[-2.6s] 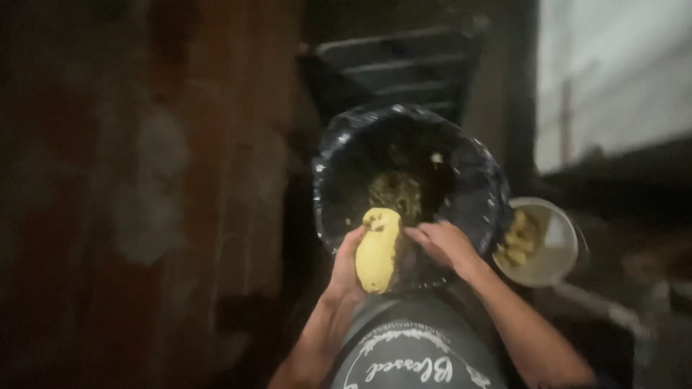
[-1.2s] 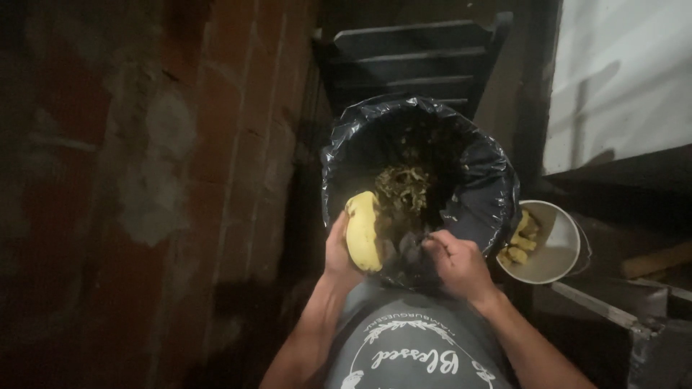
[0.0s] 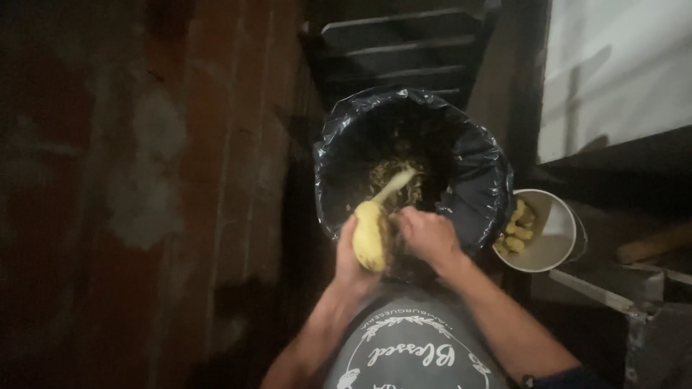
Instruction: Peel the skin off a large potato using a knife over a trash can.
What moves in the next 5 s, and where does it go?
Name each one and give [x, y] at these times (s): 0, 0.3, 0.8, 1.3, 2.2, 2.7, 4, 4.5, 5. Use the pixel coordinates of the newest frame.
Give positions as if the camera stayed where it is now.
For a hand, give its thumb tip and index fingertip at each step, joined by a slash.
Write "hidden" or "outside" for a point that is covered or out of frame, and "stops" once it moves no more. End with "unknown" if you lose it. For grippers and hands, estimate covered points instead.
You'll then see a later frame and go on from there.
large yellow potato: [371, 236] [364, 229] [376, 236] [367, 227] [377, 232] [385, 221] [417, 215] [423, 216] [389, 218]
dark-handled peeling knife: [396, 218] [410, 230] [398, 219] [394, 247] [425, 206] [426, 230] [441, 177] [447, 174] [441, 185]
left hand: [351, 217]/[383, 217] [339, 213]/[379, 209] [355, 219]/[389, 217] [343, 211]/[381, 204] [363, 223]/[383, 205] [396, 246]/[364, 198] [413, 226]/[392, 186] [401, 187]/[400, 182] [374, 207]/[399, 197]
right hand: [400, 218]/[405, 218] [418, 224]/[418, 225] [398, 223]/[409, 224] [397, 250]/[402, 242] [433, 206]/[439, 213] [426, 238]/[432, 227] [452, 189]/[419, 190] [456, 188]/[427, 190] [451, 198]/[441, 206]

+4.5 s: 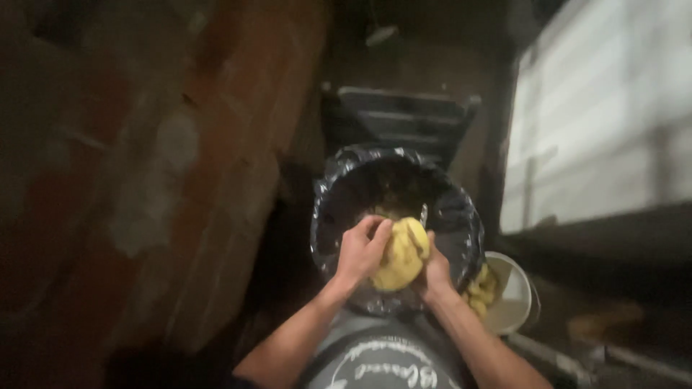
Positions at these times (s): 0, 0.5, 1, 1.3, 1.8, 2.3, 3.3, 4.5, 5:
large yellow potato: [401, 254] [372, 249] [371, 252] [375, 251] [363, 250] [358, 260] [353, 266] [362, 256] [367, 254]
dark-handled peeling knife: [425, 221] [420, 228] [391, 250] [392, 249] [411, 236] [408, 245] [376, 257] [397, 254] [388, 252]
left hand: [388, 222]/[385, 219] [362, 235]/[383, 232] [387, 266]/[365, 224] [388, 265]/[367, 223] [374, 266]/[359, 232] [363, 256]/[361, 232] [345, 255]/[369, 257] [374, 275]/[349, 231] [376, 275]/[349, 230]
right hand: [432, 235]/[406, 233] [428, 240]/[418, 247] [396, 260]/[400, 253] [394, 261]/[400, 254] [415, 242]/[416, 240] [411, 252]/[415, 253] [384, 268]/[392, 265] [403, 264]/[404, 254] [392, 260]/[399, 260]

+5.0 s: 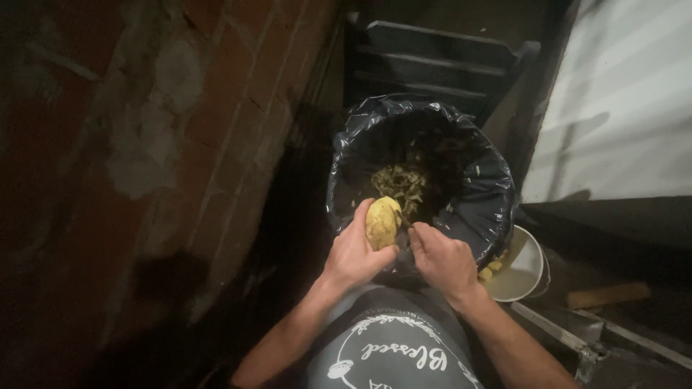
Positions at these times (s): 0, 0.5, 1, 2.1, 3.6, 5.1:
large yellow potato: [383, 225] [389, 236] [386, 232] [384, 235] [382, 239] [380, 239]
dark-handled peeling knife: [407, 224] [414, 230] [411, 229] [406, 234] [410, 242] [406, 245]
left hand: [392, 249]/[364, 196] [396, 254]/[382, 206] [397, 250]/[373, 200] [394, 243]/[389, 208] [383, 235]/[395, 217] [377, 228]/[393, 223]
right hand: [410, 232]/[417, 233] [414, 232]/[414, 233] [416, 241]/[422, 239] [412, 245]/[417, 247] [419, 252]/[422, 250] [412, 258]/[417, 261]

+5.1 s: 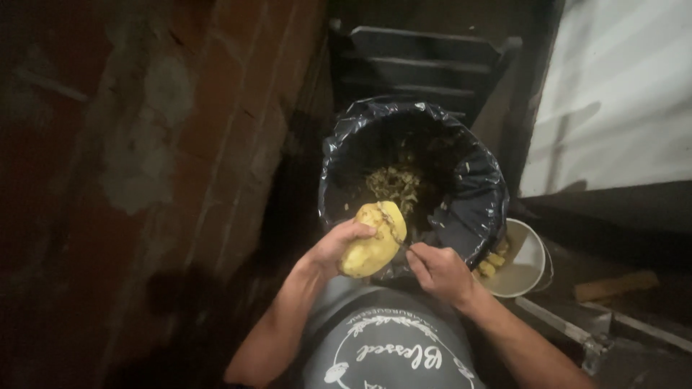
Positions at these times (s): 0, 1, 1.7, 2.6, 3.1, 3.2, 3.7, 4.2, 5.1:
large yellow potato: [374, 238] [384, 228] [399, 221] [379, 222] [385, 227] [388, 225] [381, 236] [366, 241] [503, 275]
dark-handled peeling knife: [401, 243] [442, 196] [414, 234] [426, 222] [424, 223] [414, 235] [400, 250] [461, 288] [465, 374]
left hand: [370, 228]/[387, 221] [378, 256]/[379, 205] [392, 251]/[395, 200] [384, 246]/[378, 198] [376, 251]/[383, 201] [376, 252]/[383, 203] [381, 255]/[384, 204] [353, 238]/[375, 224] [504, 284]/[506, 275]
right hand: [408, 256]/[413, 258] [449, 199]/[444, 215] [416, 239]/[421, 249] [432, 235]/[431, 225] [431, 233]/[430, 248] [421, 238]/[419, 242] [410, 249]/[407, 244] [460, 295]/[474, 296] outside

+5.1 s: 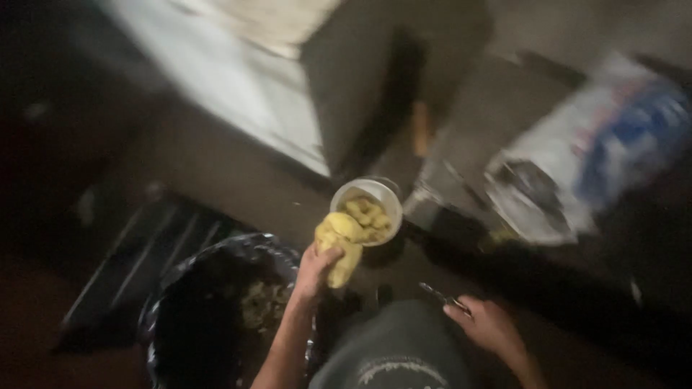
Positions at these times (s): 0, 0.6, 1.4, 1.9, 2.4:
large yellow potato: [339, 246] [395, 253] hidden hidden hidden
dark-handled peeling knife: [444, 298] [460, 298] [458, 228] hidden hidden
left hand: [340, 253]/[346, 240] [398, 245]/[400, 243] [445, 259]/[428, 243] [344, 279]/[352, 267] outside
right hand: [450, 316]/[464, 322] [468, 311]/[472, 325] [464, 235]/[462, 233] unknown

